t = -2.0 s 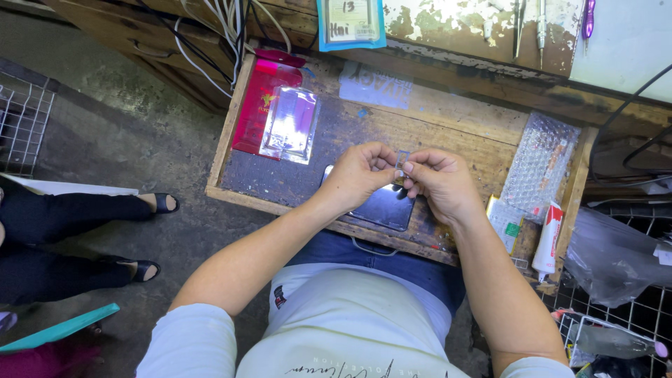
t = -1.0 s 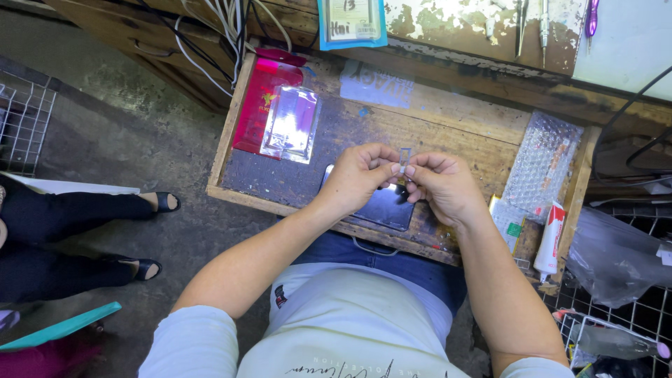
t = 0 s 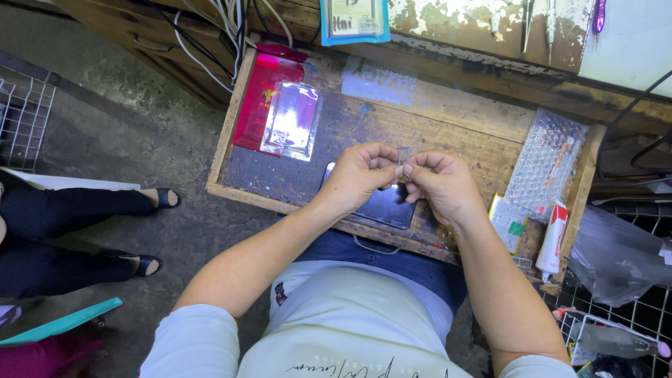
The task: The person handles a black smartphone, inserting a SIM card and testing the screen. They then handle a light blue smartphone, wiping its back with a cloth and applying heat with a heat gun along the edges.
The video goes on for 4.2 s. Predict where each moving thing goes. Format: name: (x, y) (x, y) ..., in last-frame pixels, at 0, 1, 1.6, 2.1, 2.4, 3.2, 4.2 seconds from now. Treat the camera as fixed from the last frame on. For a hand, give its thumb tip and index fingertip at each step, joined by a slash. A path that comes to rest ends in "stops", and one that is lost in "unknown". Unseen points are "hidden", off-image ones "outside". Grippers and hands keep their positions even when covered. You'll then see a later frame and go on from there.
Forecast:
small SIM card tray: (402, 161) (400, 160) (399, 157) (400, 158) (400, 158) (405, 163) (430, 150)
left hand: (400, 168)/(401, 160) (395, 169)/(402, 158) (392, 167)/(398, 156) (393, 168)/(398, 156) (393, 167)/(396, 155) (400, 169)/(406, 160) (377, 221)/(389, 169)
right hand: (407, 168)/(406, 168) (421, 164)/(421, 158) (420, 160)/(420, 155) (422, 161)/(422, 154) (428, 156)/(427, 150) (409, 163)/(413, 160) (431, 154)/(441, 139)

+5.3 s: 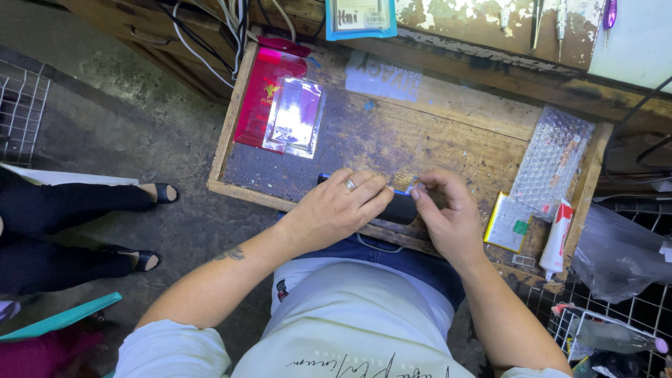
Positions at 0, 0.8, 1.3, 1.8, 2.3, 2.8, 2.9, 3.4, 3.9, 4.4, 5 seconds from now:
black smartphone with blue edges: (370, 200) (370, 202) (384, 188) (398, 160) (400, 158) (402, 159) (403, 158) (400, 153) stops
left hand: (370, 212)/(388, 188) (369, 215)/(389, 190) (367, 223)/(386, 170) (412, 189)/(384, 136) (417, 195)/(376, 132) (376, 174)/(379, 145) (374, 181)/(378, 150) (376, 195)/(376, 146) (372, 198)/(373, 145) (369, 196)/(370, 144) (366, 197)/(368, 145)
right hand: (415, 193)/(422, 180) (411, 204)/(414, 194) (421, 186)/(423, 165) (417, 171)/(410, 153) (421, 170)/(413, 156) (427, 167)/(415, 148) (428, 166)/(417, 146) (411, 179)/(411, 137) (391, 198)/(425, 134) (392, 200)/(418, 135) (391, 199)/(417, 136)

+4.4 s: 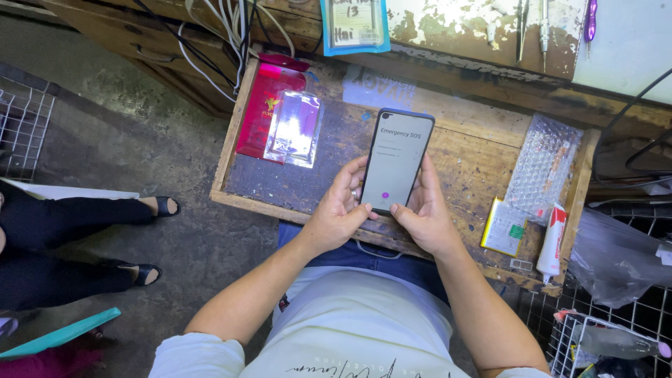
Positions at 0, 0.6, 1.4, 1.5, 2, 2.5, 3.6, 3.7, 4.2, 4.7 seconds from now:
black smartphone with blue edges: (397, 163) (395, 164) (395, 163) (395, 164) (396, 165) (393, 166) (400, 164) (403, 160) (426, 155) (426, 153)
left hand: (371, 205)/(371, 155) (368, 205)/(369, 156) (369, 206)/(369, 156) (369, 206)/(368, 156) (369, 206)/(369, 157) (369, 202)/(368, 156) (375, 202)/(374, 153) (380, 200)/(376, 151) (427, 171)/(421, 106) (436, 167)/(423, 104)
right hand: (393, 208)/(417, 146) (391, 207)/(415, 147) (390, 209)/(415, 146) (391, 209)/(416, 146) (391, 208)/(416, 147) (408, 198)/(413, 152) (416, 188)/(423, 155) (418, 186)/(424, 153) (434, 180)/(446, 150) (434, 178)/(446, 148)

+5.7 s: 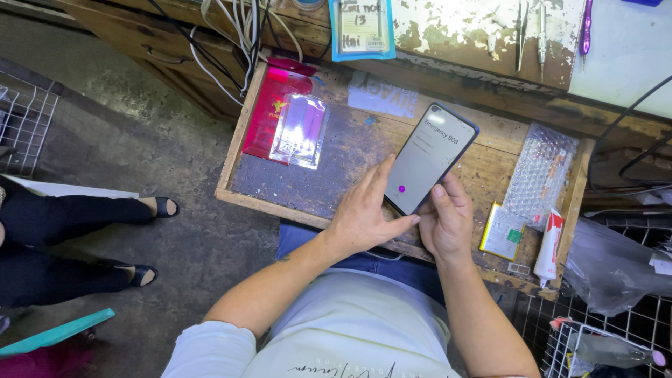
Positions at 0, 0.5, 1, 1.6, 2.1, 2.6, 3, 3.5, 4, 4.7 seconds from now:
left hand: (414, 221)/(389, 154) (421, 226)/(400, 151) (437, 184)/(430, 109) (411, 207)/(404, 157) (412, 203)/(402, 156) (410, 205)/(404, 157) (410, 209)/(404, 158) (427, 217)/(397, 147) (417, 215)/(393, 150) (415, 216)/(392, 151)
right hand: (438, 188)/(432, 164) (453, 189)/(446, 150) (460, 190)/(446, 145) (462, 178)/(450, 148) (462, 180)/(445, 150) (463, 180)/(447, 151) (462, 181)/(446, 152) (442, 191)/(439, 156) (441, 182)/(435, 165) (444, 184)/(435, 166)

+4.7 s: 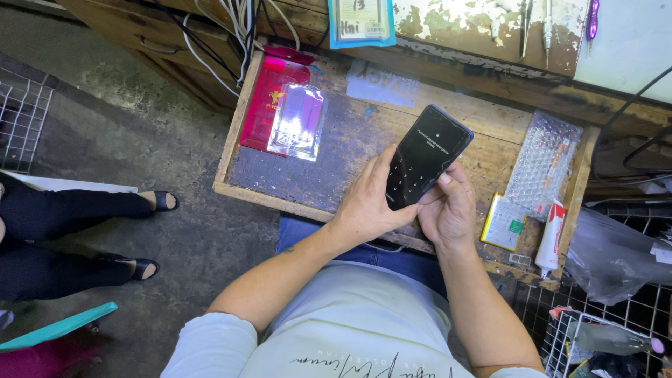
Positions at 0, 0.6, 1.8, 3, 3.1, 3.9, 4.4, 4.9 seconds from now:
black smartphone with blue edges: (424, 161) (424, 161) (384, 183) stops
yellow-edged phone battery: (504, 223) (504, 223) (508, 239) (449, 134) (435, 127) (390, 123) (391, 129) (384, 154)
silver anti-static pouch: (297, 122) (297, 122) (297, 122) (352, 159) (357, 164) (364, 180) (364, 189) (363, 187)
left hand: (415, 208)/(391, 143) (414, 206)/(393, 141) (362, 182)/(357, 142) (347, 163)/(337, 155) (349, 166)/(341, 158) (354, 174)/(346, 169) (353, 177)/(348, 175) (354, 174)/(353, 169)
right hand: (444, 176)/(435, 157) (441, 176)/(430, 160) (499, 241)/(540, 204) (467, 132)/(499, 123) (457, 125)/(488, 120) (411, 121)/(438, 105) (408, 124)/(436, 107) (396, 147)/(411, 126)

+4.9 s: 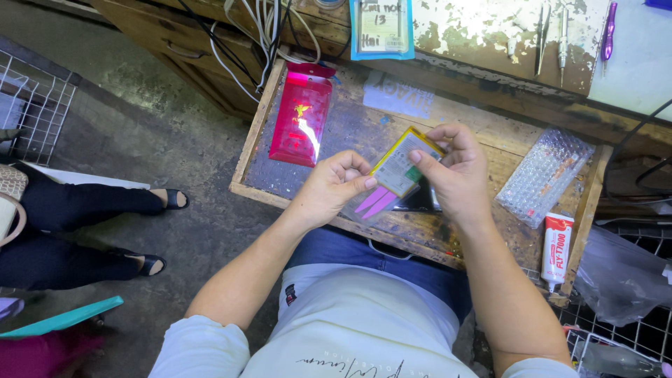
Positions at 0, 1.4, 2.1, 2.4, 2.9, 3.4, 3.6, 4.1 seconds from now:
yellow-edged phone battery: (406, 162) (381, 109) (382, 124) hidden hidden hidden hidden hidden
silver anti-static pouch: (380, 193) (383, 109) (386, 122) (389, 117) hidden hidden hidden hidden
red plastic battery box: (301, 114) (332, 149) (343, 148) (351, 146) (353, 148) (357, 157) (354, 159) (350, 157)
left hand: (372, 181)/(371, 176) (337, 173)/(319, 127) (351, 175)/(336, 154) (361, 175)/(343, 155) (364, 179)/(351, 146) (367, 190)/(361, 156) (367, 187)/(357, 156) (362, 186)/(350, 156)
right hand: (415, 156)/(432, 137) (407, 119)/(420, 111) (412, 124)/(416, 112) (394, 135)/(398, 124) (416, 144)/(420, 129) (395, 146)/(399, 125) stops

